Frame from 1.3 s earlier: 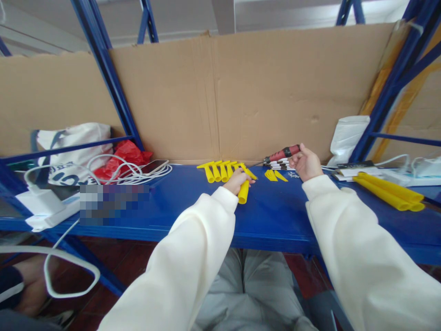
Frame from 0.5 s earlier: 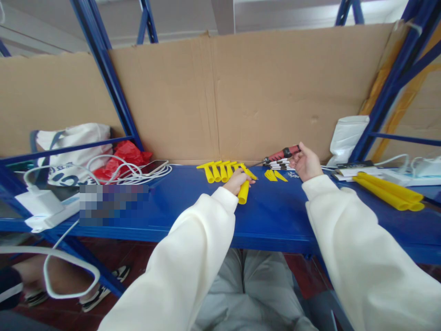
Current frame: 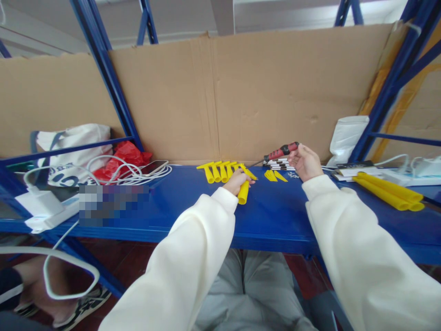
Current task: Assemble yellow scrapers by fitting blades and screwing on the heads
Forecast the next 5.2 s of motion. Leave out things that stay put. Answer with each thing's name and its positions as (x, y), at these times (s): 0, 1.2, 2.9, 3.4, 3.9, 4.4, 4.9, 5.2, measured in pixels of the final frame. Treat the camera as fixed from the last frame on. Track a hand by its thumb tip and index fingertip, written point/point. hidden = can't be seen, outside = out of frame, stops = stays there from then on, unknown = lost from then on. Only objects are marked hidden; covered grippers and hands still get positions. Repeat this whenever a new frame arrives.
red and black screwdriver: (277, 154) (278, 155) (271, 170) (267, 181) stops
yellow scraper: (244, 187) (244, 187) (244, 184) (246, 185) (246, 185) (246, 184) (246, 185) (246, 178)
right hand: (295, 138)/(294, 147) (290, 143)/(294, 150) (283, 160)/(288, 163) (278, 174)/(279, 180) (296, 170)/(299, 172) (297, 171)/(304, 173) (304, 173)/(303, 166) (311, 165)/(312, 162)

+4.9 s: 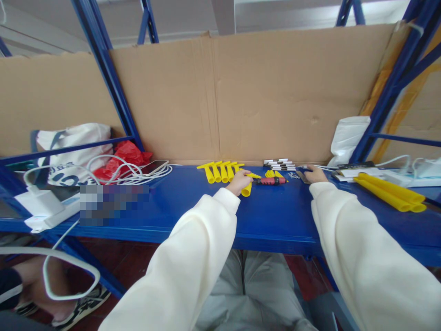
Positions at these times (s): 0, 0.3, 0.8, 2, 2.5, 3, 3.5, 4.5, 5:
yellow scraper: (247, 185) (247, 178) (243, 178) (230, 164) (264, 189) (275, 185) (270, 187) (342, 175) (353, 182)
black and white packaging card: (307, 168) (311, 163) (304, 147) (258, 164) (256, 163) (258, 159) (249, 166) (331, 154) (340, 171)
left hand: (253, 180)/(253, 171) (252, 177)/(249, 165) (245, 166)/(244, 164) (228, 158)/(224, 158) (259, 161)/(258, 157) (253, 158)/(253, 159) (243, 167)/(238, 155) (236, 167)/(233, 157) (236, 169)/(236, 162)
right hand: (305, 173)/(304, 166) (312, 165)/(313, 162) (308, 155)/(314, 150) (265, 165)/(272, 165) (264, 164)/(272, 165) (268, 160)/(275, 163) (255, 180)/(257, 171) (334, 169)/(331, 166) (343, 183)/(337, 177)

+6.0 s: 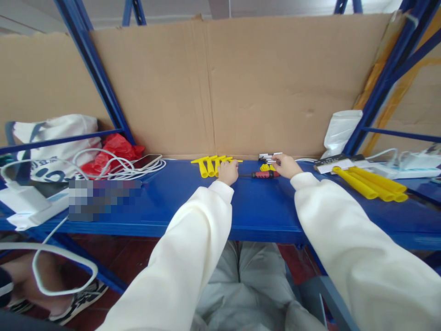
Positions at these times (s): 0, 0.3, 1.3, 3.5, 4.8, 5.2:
yellow scraper handle: (233, 164) (239, 155) (260, 162) (241, 170) stops
left hand: (237, 167)/(237, 166) (237, 158)/(241, 155) (253, 169)/(259, 161) (245, 172)/(243, 169) (249, 169)/(248, 165) (248, 169)/(254, 162)
right hand: (272, 162)/(269, 159) (269, 156)/(269, 152) (278, 152)/(276, 152) unknown

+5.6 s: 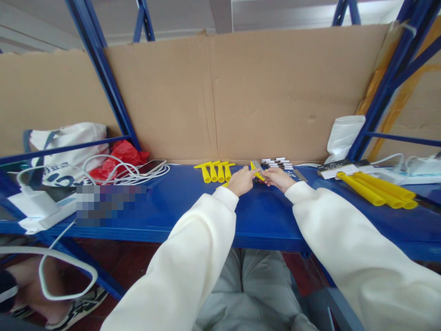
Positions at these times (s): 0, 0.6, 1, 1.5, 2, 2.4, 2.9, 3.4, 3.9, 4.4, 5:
steel scraper blade: (260, 170) (272, 178) (266, 174) (266, 174) (266, 174) (266, 174) (266, 175) (265, 175) (265, 175) (265, 175) hidden
small yellow clamp plate: (276, 174) (276, 174) (276, 174) (276, 174) (276, 174) (277, 173) (278, 173) (279, 169) (290, 166) (274, 163) (265, 173)
left hand: (252, 177)/(258, 169) (262, 181)/(269, 175) (258, 179)/(263, 172) stops
right hand: (259, 173)/(262, 176) (263, 170)/(267, 172) (278, 165)/(279, 169) (280, 180)/(282, 182) unknown

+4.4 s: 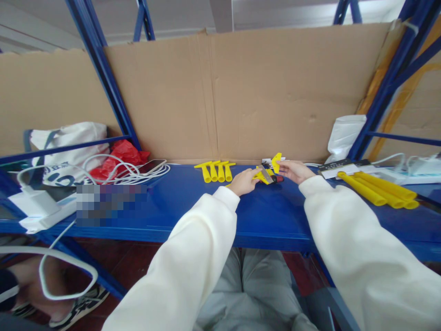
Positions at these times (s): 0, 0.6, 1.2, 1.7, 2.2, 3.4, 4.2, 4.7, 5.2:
steel scraper blade: (267, 175) hidden hidden hidden hidden (272, 177) (273, 178) (274, 180) hidden
small yellow clamp plate: (276, 163) (267, 173) (266, 173) (263, 170) (263, 171) (266, 174) (267, 176) (269, 179) (270, 180)
left hand: (257, 179)/(261, 169) (260, 180)/(261, 172) (259, 179)/(262, 173) (256, 176)/(261, 172) (256, 176)/(260, 172) (258, 179)/(263, 175) (259, 180)/(262, 177) (261, 181)/(265, 179) (262, 182)/(266, 180)
right hand: (274, 162)/(273, 163) (262, 171)/(265, 171) (274, 167)/(278, 168) (296, 170)/(296, 171) (296, 174)/(293, 175) (290, 174)/(288, 177) (282, 167)/(281, 170) (266, 168)/(266, 171) (267, 170)/(266, 171)

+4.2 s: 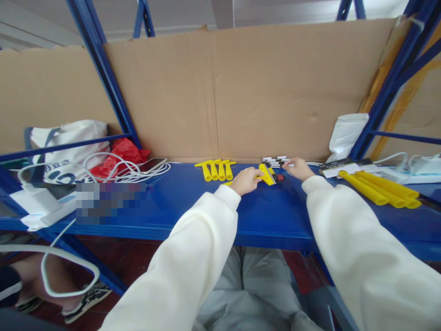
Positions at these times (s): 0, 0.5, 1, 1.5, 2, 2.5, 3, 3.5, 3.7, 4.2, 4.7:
left hand: (260, 179)/(263, 176) (261, 179)/(266, 177) (263, 180)/(267, 179) (262, 180)/(267, 178) (262, 181)/(267, 179) (263, 181)/(268, 179) (263, 179)/(266, 178) (263, 179)/(267, 178) (262, 177)/(266, 175) (262, 177)/(265, 165) (252, 175)/(257, 165)
right hand: (283, 166)/(281, 168) (267, 167)/(266, 169) (268, 168)/(267, 170) (266, 168)/(267, 171) (267, 169)/(266, 171) (268, 167)/(267, 170) (266, 167)/(265, 168) (266, 166)/(267, 161) (266, 163)/(266, 163) (265, 166)/(265, 168) (275, 161)/(275, 165)

